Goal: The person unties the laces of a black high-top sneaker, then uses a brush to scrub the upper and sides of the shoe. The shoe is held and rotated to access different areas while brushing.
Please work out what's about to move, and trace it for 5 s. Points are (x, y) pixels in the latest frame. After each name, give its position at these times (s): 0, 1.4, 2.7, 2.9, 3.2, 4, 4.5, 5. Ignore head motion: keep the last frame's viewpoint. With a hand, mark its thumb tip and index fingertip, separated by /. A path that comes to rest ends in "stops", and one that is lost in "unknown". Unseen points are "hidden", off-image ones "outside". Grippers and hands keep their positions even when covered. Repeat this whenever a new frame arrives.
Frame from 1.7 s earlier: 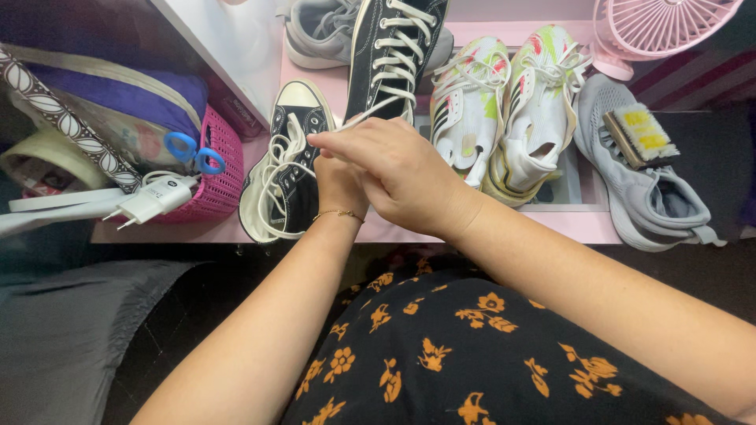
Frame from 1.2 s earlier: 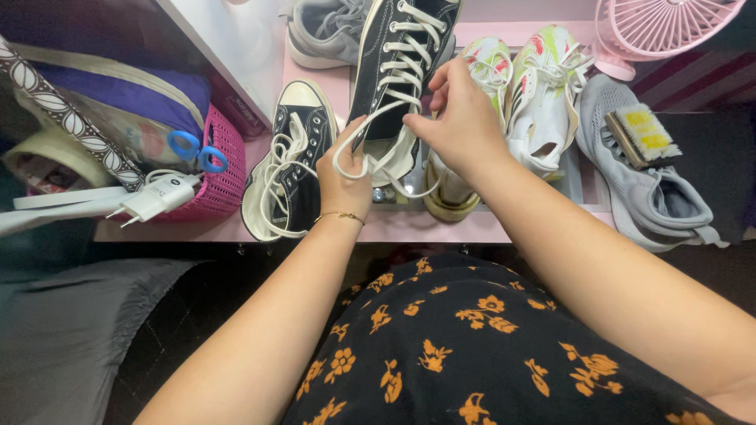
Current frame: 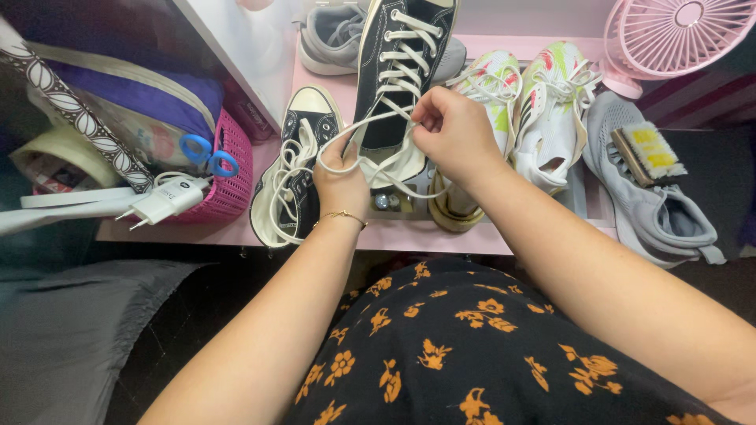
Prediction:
black high-top sneaker with white laces: (399, 83) (396, 84) (452, 83) (460, 81) (464, 79) (448, 88) (429, 102) (434, 77)
left hand: (353, 143)/(354, 128) (356, 143)/(357, 130) (391, 124)/(409, 105) (392, 125)/(414, 100) (395, 121)/(415, 99) (410, 115)/(421, 106) (410, 128)/(421, 115) (391, 113)/(394, 103)
right hand: (416, 128)/(418, 119) (416, 126)/(414, 76) outside unknown

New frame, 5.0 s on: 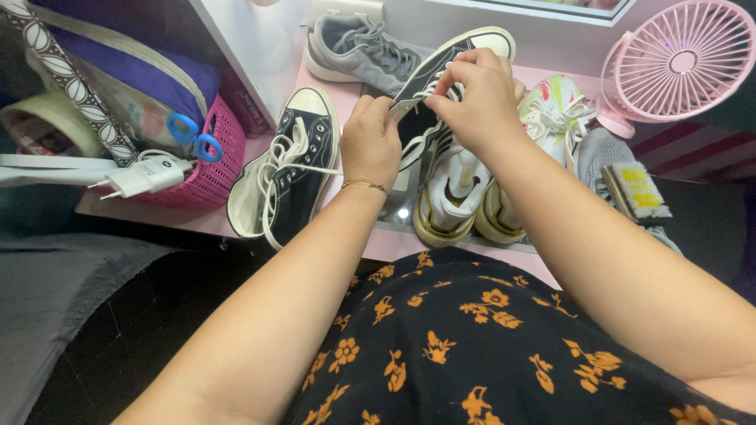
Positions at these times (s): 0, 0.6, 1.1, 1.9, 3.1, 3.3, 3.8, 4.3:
black high-top sneaker with white laces: (435, 85) (440, 76) (434, 80) (431, 93) (391, 116) (394, 112) (389, 117) (385, 116)
left hand: (391, 116)/(394, 108) (394, 111)/(394, 107) (387, 111)/(387, 107) (381, 112)/(384, 105) (348, 130)/(351, 107) (353, 128)/(359, 118) (360, 132)/(371, 121) (359, 136)/(373, 127)
right hand: (432, 103)/(441, 98) (409, 117)/(416, 105) (434, 112)/(435, 113) (573, 76)/(561, 84) (582, 201)/(582, 214) (611, 228)/(609, 234) (465, 137)/(465, 134) (391, 138)/(393, 136)

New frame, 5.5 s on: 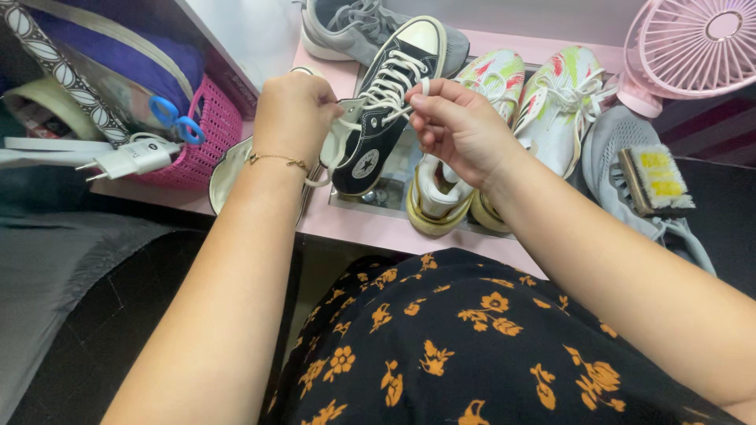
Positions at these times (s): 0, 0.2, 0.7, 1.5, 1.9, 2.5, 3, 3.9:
black high-top sneaker with white laces: (385, 104) (387, 103) (404, 105) (407, 98) (413, 95) (424, 91) stops
left hand: (340, 110)/(334, 99) (318, 90)/(313, 88) (87, 16)/(108, 25) (358, 122)/(354, 102) (370, 114)/(375, 104) (398, 133)/(409, 119) (398, 104)/(398, 95) (402, 100)/(401, 77)
right hand: (418, 98)/(416, 99) (435, 91)/(435, 98) (428, 115)/(424, 121) (409, 121)/(421, 118) (432, 142)/(438, 108) (433, 143)/(437, 134) (432, 100)/(441, 99) (427, 96)/(431, 101)

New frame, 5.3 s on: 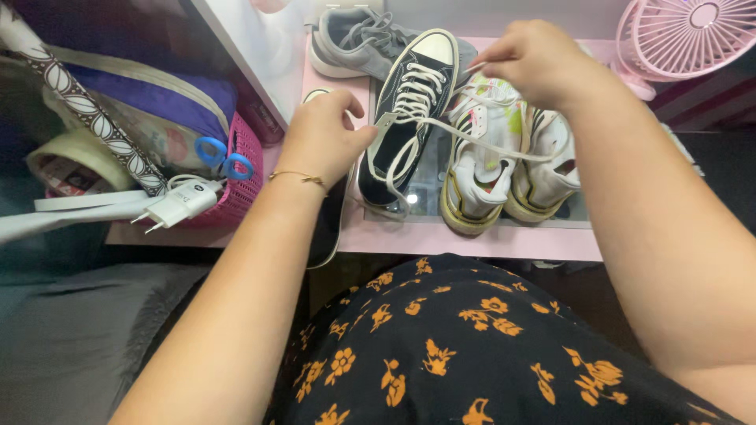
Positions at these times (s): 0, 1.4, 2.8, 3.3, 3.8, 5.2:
black high-top sneaker with white laces: (409, 116) (393, 105) (404, 113) (409, 109) (415, 71) (398, 61)
left hand: (369, 129)/(356, 115) (361, 133)/(360, 128) (350, 185)/(377, 173) (376, 141)/(373, 137) (359, 122)/(366, 104) (375, 100)/(374, 91)
right hand: (482, 73)/(474, 66) (374, 143)/(382, 136) (462, 113)/(463, 119) (419, 145)/(436, 151) (432, 148)/(443, 157) (436, 78)/(433, 86)

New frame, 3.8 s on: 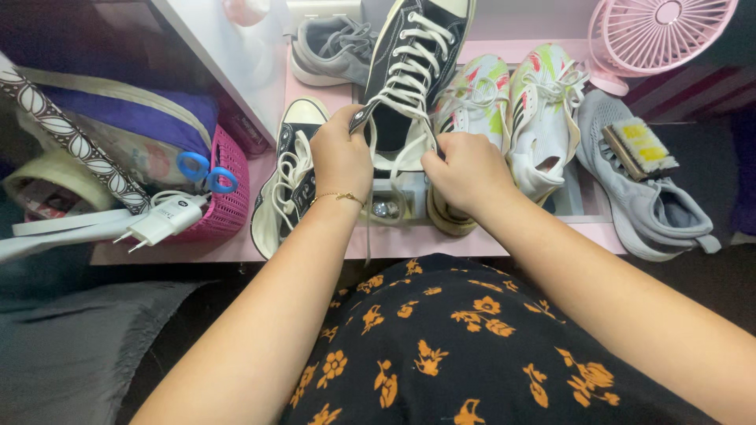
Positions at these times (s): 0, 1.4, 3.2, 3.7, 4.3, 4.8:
black high-top sneaker with white laces: (409, 77) (391, 67) (391, 78) (400, 76) (398, 71) (396, 78)
left hand: (355, 129)/(361, 111) (370, 107)/(368, 98) unknown
right hand: (429, 153)/(440, 162) (432, 85)/(429, 92) (490, 9)/(474, 22) (433, 117)/(415, 82) (464, 58)/(450, 22) (418, 4)/outside

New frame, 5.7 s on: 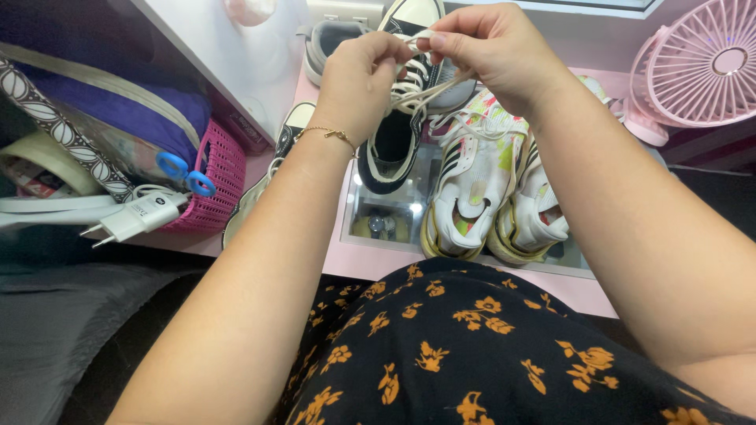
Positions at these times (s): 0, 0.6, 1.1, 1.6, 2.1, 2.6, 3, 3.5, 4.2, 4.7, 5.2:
left hand: (399, 55)/(409, 55) (401, 81)/(406, 56) (373, 65)/(379, 53) (375, 67)/(373, 67) (262, 57)/(264, 51) (371, 113)/(379, 100) (387, 115)/(389, 104) (338, 81)/(346, 96) (405, 78)/(390, 70) (392, 108)/(404, 93) (353, 78)/(348, 81)
right hand: (435, 41)/(425, 44) (438, 57)/(436, 61) (467, 65)/(463, 67) (474, 79)/(473, 82) (509, 129)/(513, 126) (436, 122)/(428, 118) (449, 100)/(445, 112) (502, 62)/(496, 85) (421, 82)/(415, 75) (419, 83)/(419, 86) (448, 73)/(440, 74)

